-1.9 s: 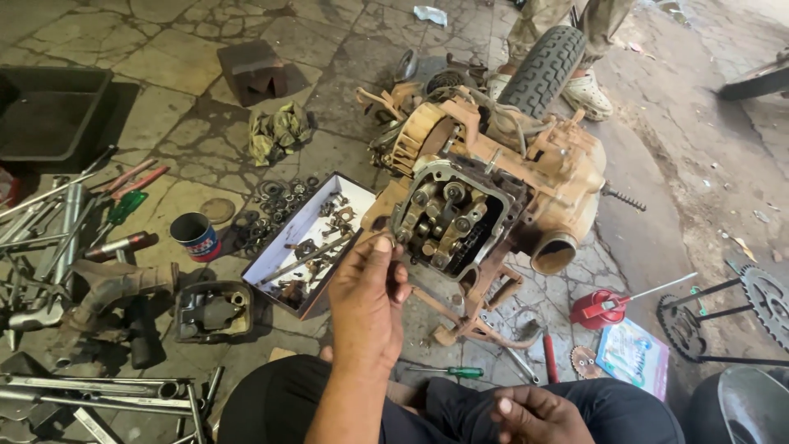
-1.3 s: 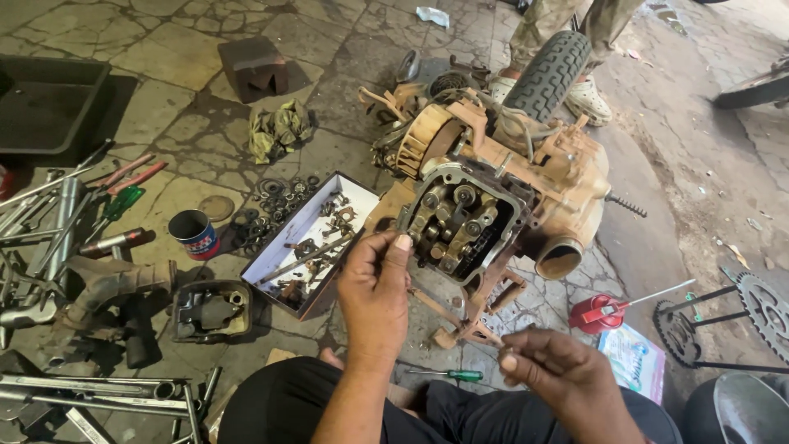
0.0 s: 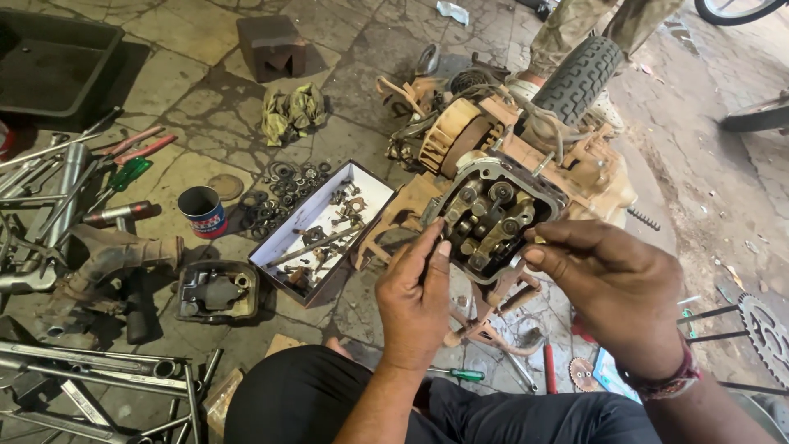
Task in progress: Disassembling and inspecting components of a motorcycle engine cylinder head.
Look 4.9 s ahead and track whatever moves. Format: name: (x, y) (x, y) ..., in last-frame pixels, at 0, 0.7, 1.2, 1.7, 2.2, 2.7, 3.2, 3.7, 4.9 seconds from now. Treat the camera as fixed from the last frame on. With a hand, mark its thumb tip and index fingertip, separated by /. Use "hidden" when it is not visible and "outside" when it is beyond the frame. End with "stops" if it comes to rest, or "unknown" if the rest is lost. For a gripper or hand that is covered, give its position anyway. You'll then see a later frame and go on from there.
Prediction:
small metal nut: (441, 231) (447, 232) (450, 233) (446, 234) (446, 230) (452, 235) (450, 233) (450, 231) (459, 227)
small metal nut: (530, 237) (510, 223) (512, 230) (509, 228) (518, 225) stops
right hand: (536, 254)/(542, 232) (523, 260)/(512, 235) (512, 248)/(522, 226) (504, 250)/(523, 229) (554, 249)/(545, 233) (569, 243)/(543, 224) (558, 242)/(544, 216) (518, 247)/(531, 218) (516, 244)/(525, 221)

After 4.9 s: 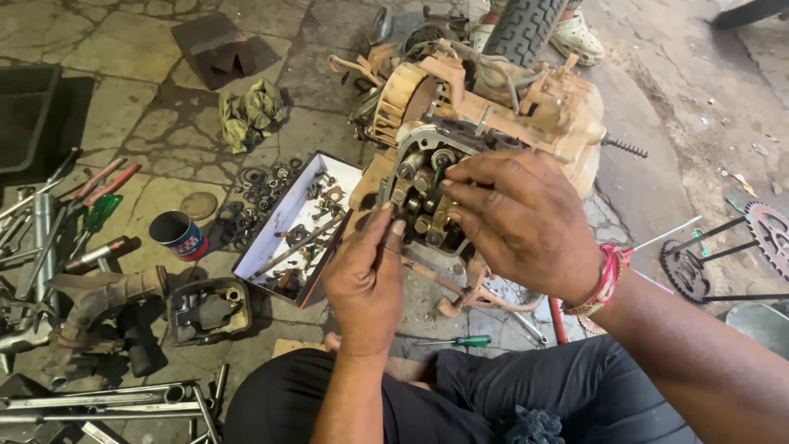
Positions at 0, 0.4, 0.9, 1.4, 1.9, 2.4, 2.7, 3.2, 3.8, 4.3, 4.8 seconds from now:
small metal nut: hidden hidden (390, 294) (426, 296) (443, 257) (427, 235) (428, 238) (430, 238) (431, 229) stops
small metal nut: hidden hidden (383, 302) (413, 306) hidden hidden hidden (411, 169) stops
left hand: (399, 231)/(384, 208) (400, 230)/(390, 209) (332, 264)/(374, 261) (365, 269)/(421, 265) (374, 274)/(374, 260) (351, 270)/(350, 255) (376, 222)/(361, 201) (419, 177)/(403, 162) (417, 182)/(404, 159) (418, 187)/(409, 157) (421, 183)/(406, 165)
right hand: (456, 220)/(456, 195) (454, 214)/(461, 200) (432, 323)/(435, 290) (428, 307)/(426, 284) (455, 269)/(461, 256) (445, 266)/(430, 244) (444, 262)/(435, 244) (442, 263)/(437, 247) (435, 258)/(431, 234) (433, 260)/(439, 240) (430, 257)/(441, 235)

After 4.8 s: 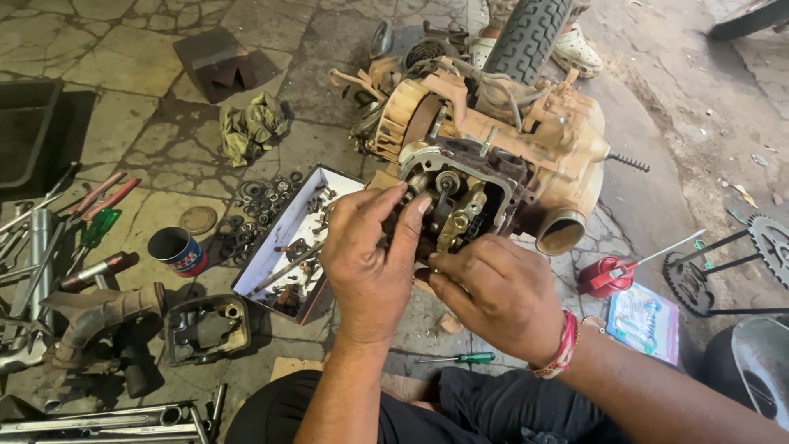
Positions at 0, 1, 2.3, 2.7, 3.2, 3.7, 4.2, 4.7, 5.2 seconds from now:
left hand: (424, 208)/(408, 190) (401, 206)/(403, 187) (414, 218)/(420, 190) (416, 210)/(391, 183) (392, 214)/(372, 171) (413, 213)/(385, 170) (423, 213)/(393, 189) (421, 209)/(403, 200) (423, 204)/(411, 185)
right hand: (433, 284)/(444, 262) (433, 286)/(443, 268) (443, 306)/(448, 280) (445, 301)/(469, 296) (447, 315)/(461, 281) (444, 306)/(468, 286) (440, 330)/(449, 282) outside/(503, 437) (503, 426)/(512, 420)

